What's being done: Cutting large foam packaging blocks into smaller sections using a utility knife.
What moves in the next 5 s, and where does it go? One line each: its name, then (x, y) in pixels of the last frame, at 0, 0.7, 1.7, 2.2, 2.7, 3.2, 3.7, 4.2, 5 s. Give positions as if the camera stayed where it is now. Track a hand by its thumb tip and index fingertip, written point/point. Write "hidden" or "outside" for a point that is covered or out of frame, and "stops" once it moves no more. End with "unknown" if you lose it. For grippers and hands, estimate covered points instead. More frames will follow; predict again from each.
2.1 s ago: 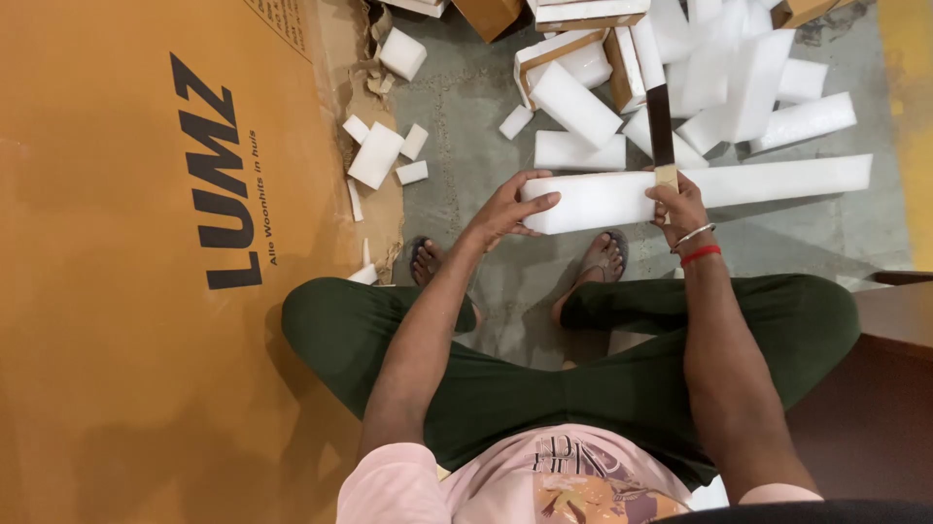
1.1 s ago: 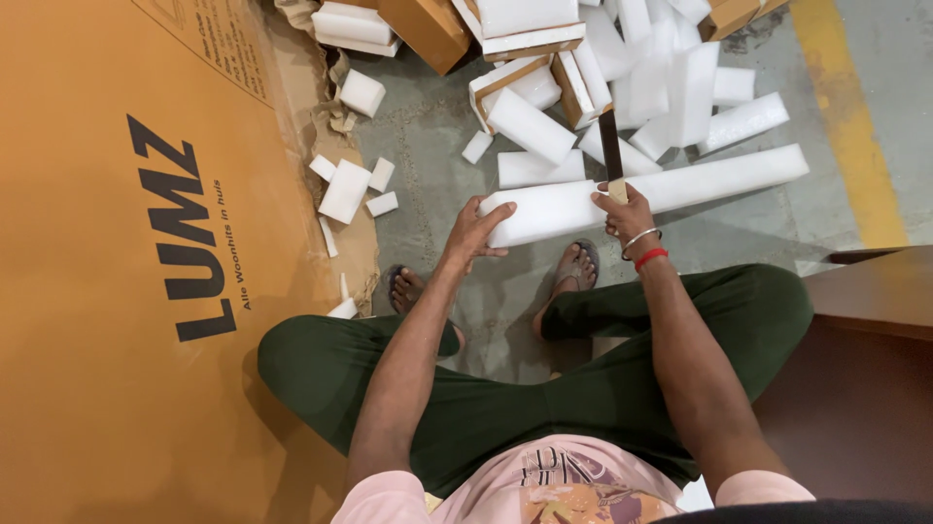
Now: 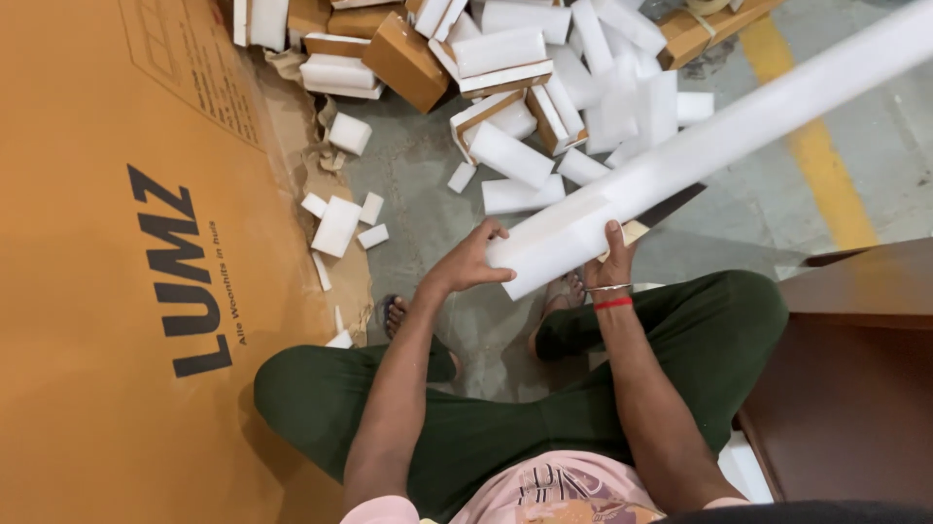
knife with dark blade and taped handle: (656, 215) (620, 214) (615, 236) (601, 232) (593, 263) (518, 250) (508, 252) (501, 255) (500, 262)
long white foam strip: (722, 131) (653, 115) (624, 139) (615, 156) (634, 121) (599, 180) (600, 185) (602, 191) (596, 213)
short white foam block: (554, 252) (525, 296) (543, 294) (541, 299) (501, 300) (460, 281) (448, 270) (443, 272) (450, 282)
left hand: (512, 277)/(505, 232) (565, 279)/(533, 212) (577, 262)/(541, 213) (570, 262)/(536, 224) (538, 272)/(529, 251) (500, 276)/(483, 238) (489, 278)/(471, 229) (486, 282)/(471, 234) (487, 285)/(476, 240)
right hand: (611, 224)/(622, 201) (566, 248)/(595, 217) (605, 254)/(572, 235) (590, 256)/(557, 239) (579, 265)/(573, 271) (531, 287)/(540, 271) (520, 287)/(529, 282) (518, 292)/(527, 287) (516, 298)/(523, 289)

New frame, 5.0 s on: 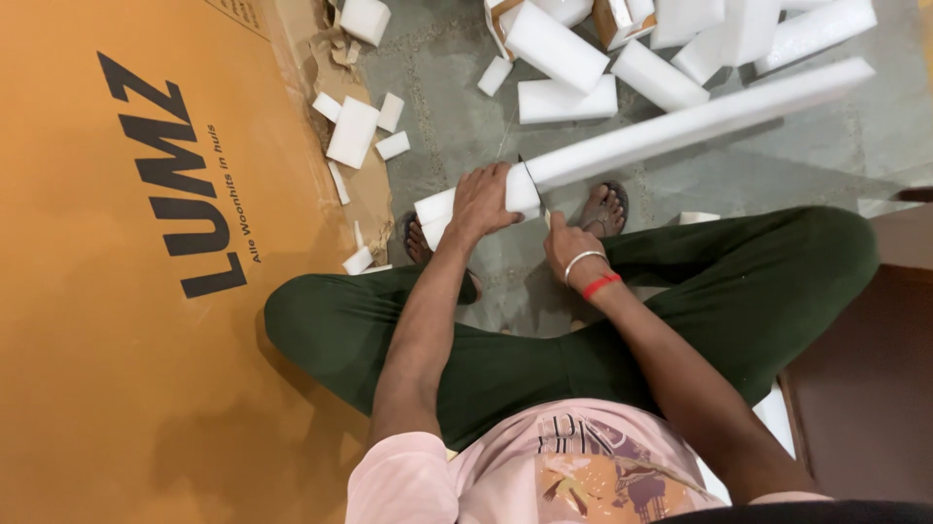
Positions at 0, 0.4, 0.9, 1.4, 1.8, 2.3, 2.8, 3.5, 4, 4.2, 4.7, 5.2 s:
knife with dark blade and taped handle: (536, 194) (536, 192) (541, 219) (603, 142) (590, 144) outside (578, 152) (745, 123) (702, 97) (713, 102) (656, 97) (642, 109)
long white foam strip: (656, 137) (682, 144) (689, 143) (689, 143) (689, 143) (689, 143) (689, 143) (689, 143) (686, 144) (675, 148) (649, 160) (638, 156)
short white foam block: (478, 215) (482, 217) (481, 210) (510, 200) (511, 211) (490, 213) (531, 228) (665, 157) (650, 160) (640, 160) (596, 158) (580, 162)
short white foam block: hidden (466, 198) (464, 193) (502, 179) (547, 208) outside hidden hidden hidden hidden hidden hidden
left hand: (520, 221)/(509, 168) (522, 226)/(513, 168) (522, 221)/(508, 162) (531, 192)/(511, 134) (535, 192)/(530, 154) (514, 207)/(500, 176) (563, 216)/(563, 187) (530, 189)/(533, 148) (541, 198)/(528, 154) (544, 194)/(527, 145) (529, 194)/(511, 129) (523, 199)/(519, 123)
right hand: (551, 236)/(560, 225) (547, 226)/(555, 216) (553, 237)/(556, 233) (560, 190)/(569, 167) (554, 192)/(559, 197) outside (572, 211)/(580, 176) (712, 150)/(747, 111) (698, 153)/(723, 115) (691, 154)/(715, 117) (656, 152)/(659, 127) (635, 157)/(642, 150)

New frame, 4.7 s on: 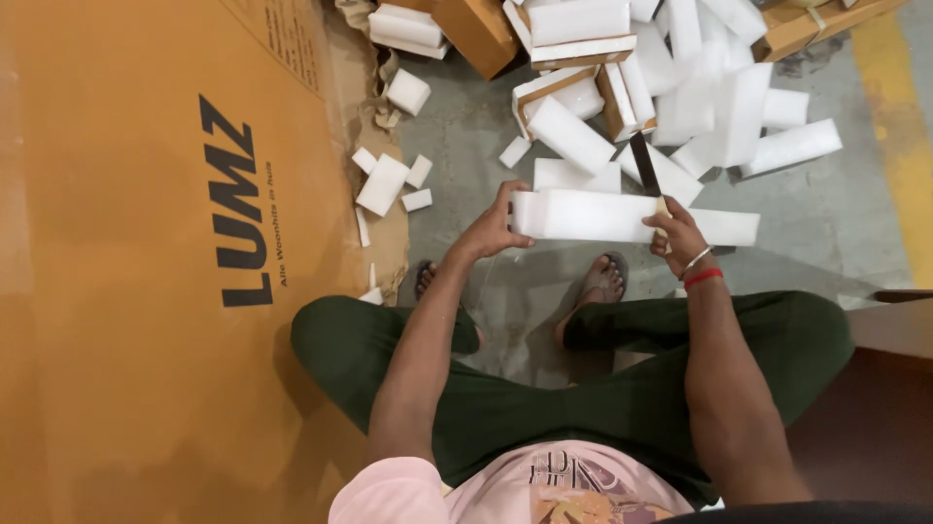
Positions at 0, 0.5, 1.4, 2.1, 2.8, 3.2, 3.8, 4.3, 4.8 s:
knife with dark blade and taped handle: (647, 172) (635, 181) (631, 181) (636, 179) (664, 242) (677, 236) (637, 206) (641, 202) (526, 223)
long white foam strip: (641, 223) (631, 219) (633, 218) (631, 214) (665, 194) (709, 182) (641, 124) (626, 121) (586, 180)
short white foam block: (595, 217) (580, 219) (573, 220) (569, 217) (587, 216) (593, 219) (528, 274) (487, 248) (463, 242)
left hand: (534, 243)/(521, 185) (529, 246)/(530, 180) (543, 243)/(528, 186) (538, 227)/(523, 187) (559, 236)/(542, 193) (546, 240)/(534, 194) (562, 260)/(546, 200) (526, 244)/(500, 188) (495, 246)/(494, 203)
right hand: (647, 217)/(649, 197) (627, 221)/(633, 216) (619, 222)/(626, 215) (615, 216)/(625, 209) (646, 212)/(636, 217) (653, 211)/(647, 211) (570, 236)/(597, 225) (596, 226)/(608, 220) (536, 261)/(541, 250)

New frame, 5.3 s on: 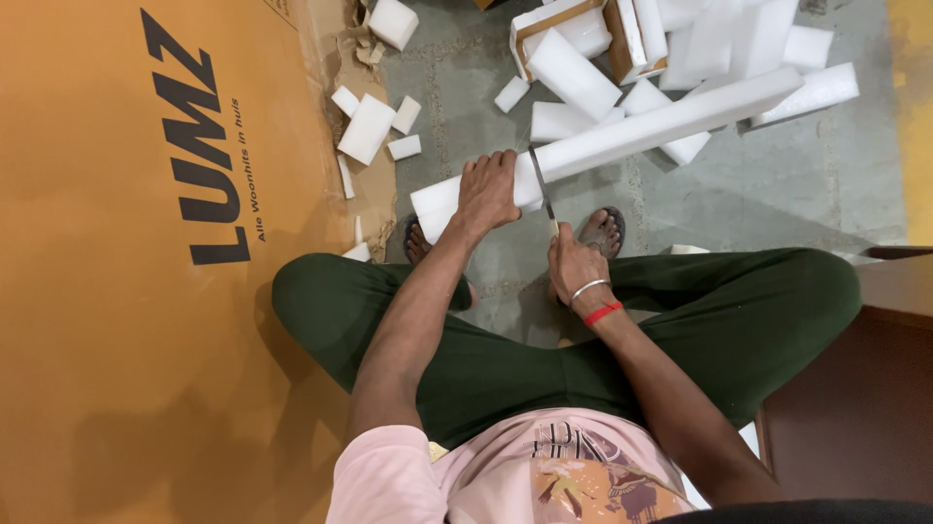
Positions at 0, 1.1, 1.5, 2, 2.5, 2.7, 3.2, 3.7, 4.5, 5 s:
knife with dark blade and taped handle: (544, 192) (544, 185) (543, 190) (549, 223) (620, 162) (614, 166) hidden hidden (770, 190) (886, 275)
long white foam strip: (620, 138) (640, 162) (675, 165) (668, 200) stops
short white foam block: (474, 204) (487, 217) (490, 221) (486, 218) (511, 218) (524, 220) (518, 219) (511, 217) (535, 215) (542, 219)
short white foam block: hidden hidden (473, 201) (470, 203) (504, 196) (515, 201) (512, 196) (507, 194) (531, 190) (532, 202)
left hand: (506, 207)/(510, 166) (514, 207)/(526, 172) (519, 220)/(527, 181) (517, 220)/(528, 177) (541, 216)/(520, 153) (549, 217)/(531, 157) (547, 212)/(520, 155) (541, 212)/(514, 157) (558, 199)/(533, 140) (566, 203)/(549, 142)
right hand: (552, 242)/(561, 232) (552, 230)/(561, 223) (556, 238)/(562, 233) (553, 243)/(560, 238) (595, 210)/(602, 195) (584, 200)/(588, 182) (720, 268)/(710, 269) (735, 231)/(724, 234) (679, 198)/(672, 209) (753, 325)/(658, 259)

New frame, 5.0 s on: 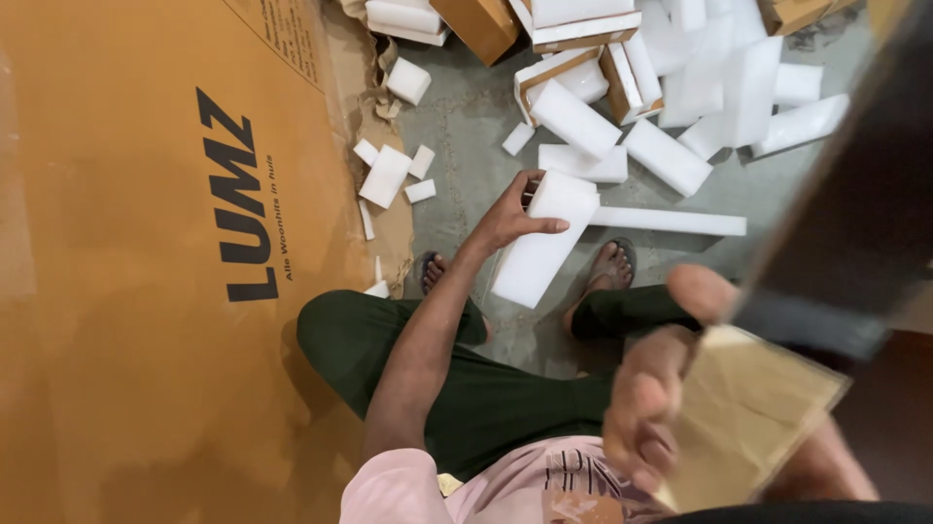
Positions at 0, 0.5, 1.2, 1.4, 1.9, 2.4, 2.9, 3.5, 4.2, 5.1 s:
knife with dark blade and taped handle: (831, 262) (858, 275) (628, 202) (618, 205) (691, 121) (583, 191) (707, 168) (678, 172) (702, 164) (683, 163)
long white foam strip: (659, 221) (659, 221) (659, 221) (659, 221) (659, 221) (659, 221) (659, 221) (665, 188) (666, 207) (636, 204)
short white foam block: (542, 245) (543, 244) (540, 250) (536, 257) (507, 245) (529, 260) (654, 221) (640, 225) (624, 208) (607, 211)
short white foam block: (532, 230) (538, 229) (558, 231) (578, 240) (631, 154) outside stops
left hand: (564, 228)/(545, 174) (566, 232)/(547, 175) (556, 226)/(547, 186) (557, 228)/(561, 210) (524, 220)/(507, 205) (550, 255)/(545, 226) (515, 234)/(517, 209) (551, 240)/(549, 240) (545, 204)/(553, 188) (560, 206)/(563, 185)
right hand: (724, 315)/(638, 264) (901, 502)/(712, 351) (577, 236)/(589, 214) (575, 240)/(578, 236) (634, 148)/(660, 138) (563, 246)/(571, 218) (684, 224)/(715, 199) (669, 225)/(693, 202) (680, 201)/(682, 186) (662, 204)/(665, 189)

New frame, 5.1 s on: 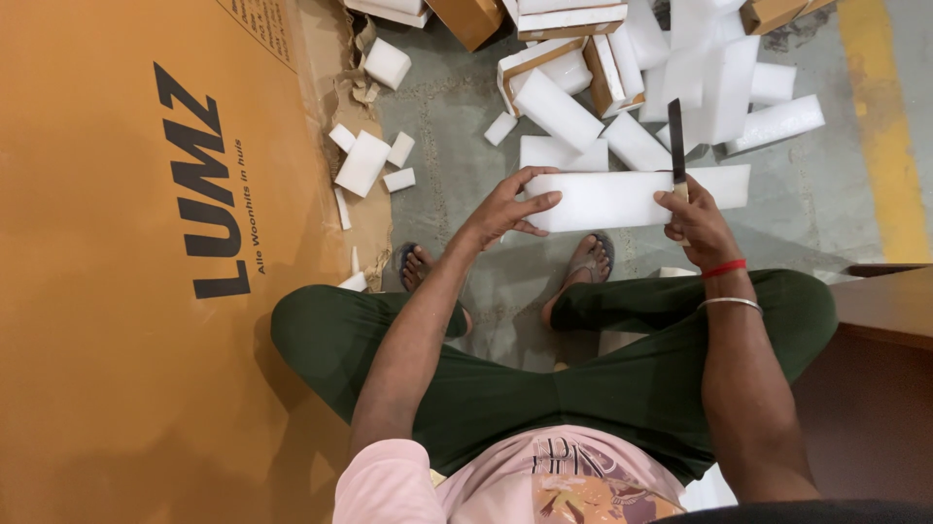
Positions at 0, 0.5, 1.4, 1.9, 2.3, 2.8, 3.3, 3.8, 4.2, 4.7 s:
knife with dark blade and taped handle: (678, 154) (688, 147) (700, 205) (666, 233) (673, 212) (651, 202) (649, 204) (641, 208) (637, 213) (640, 199)
long white foam strip: (641, 191) (687, 177) (727, 149) (833, 137) (822, 130) (777, 89) (773, 91) (752, 105) (746, 115) (721, 123)
short white foam block: (601, 201) (595, 196) (602, 195) (625, 207) (594, 218) (581, 234) (579, 236) (564, 247) (555, 260) (545, 250)
left hand: (555, 194)/(557, 174) (551, 192)/(549, 176) (555, 205)/(549, 178) (569, 237)/(570, 193) (556, 245)/(549, 201) (598, 231)/(588, 168) (598, 232)/(588, 167) (602, 236)/(575, 183) (606, 256)/(590, 193) (588, 245)/(571, 176)
right hand: (656, 195)/(658, 181) (656, 184)/(663, 179) (668, 180)/(693, 191) (704, 203)/(670, 189) (656, 202)/(650, 189) (611, 205)/(624, 188) (613, 205)/(624, 190) (613, 209)/(612, 199) (610, 217)/(604, 197) (613, 216)/(604, 206)

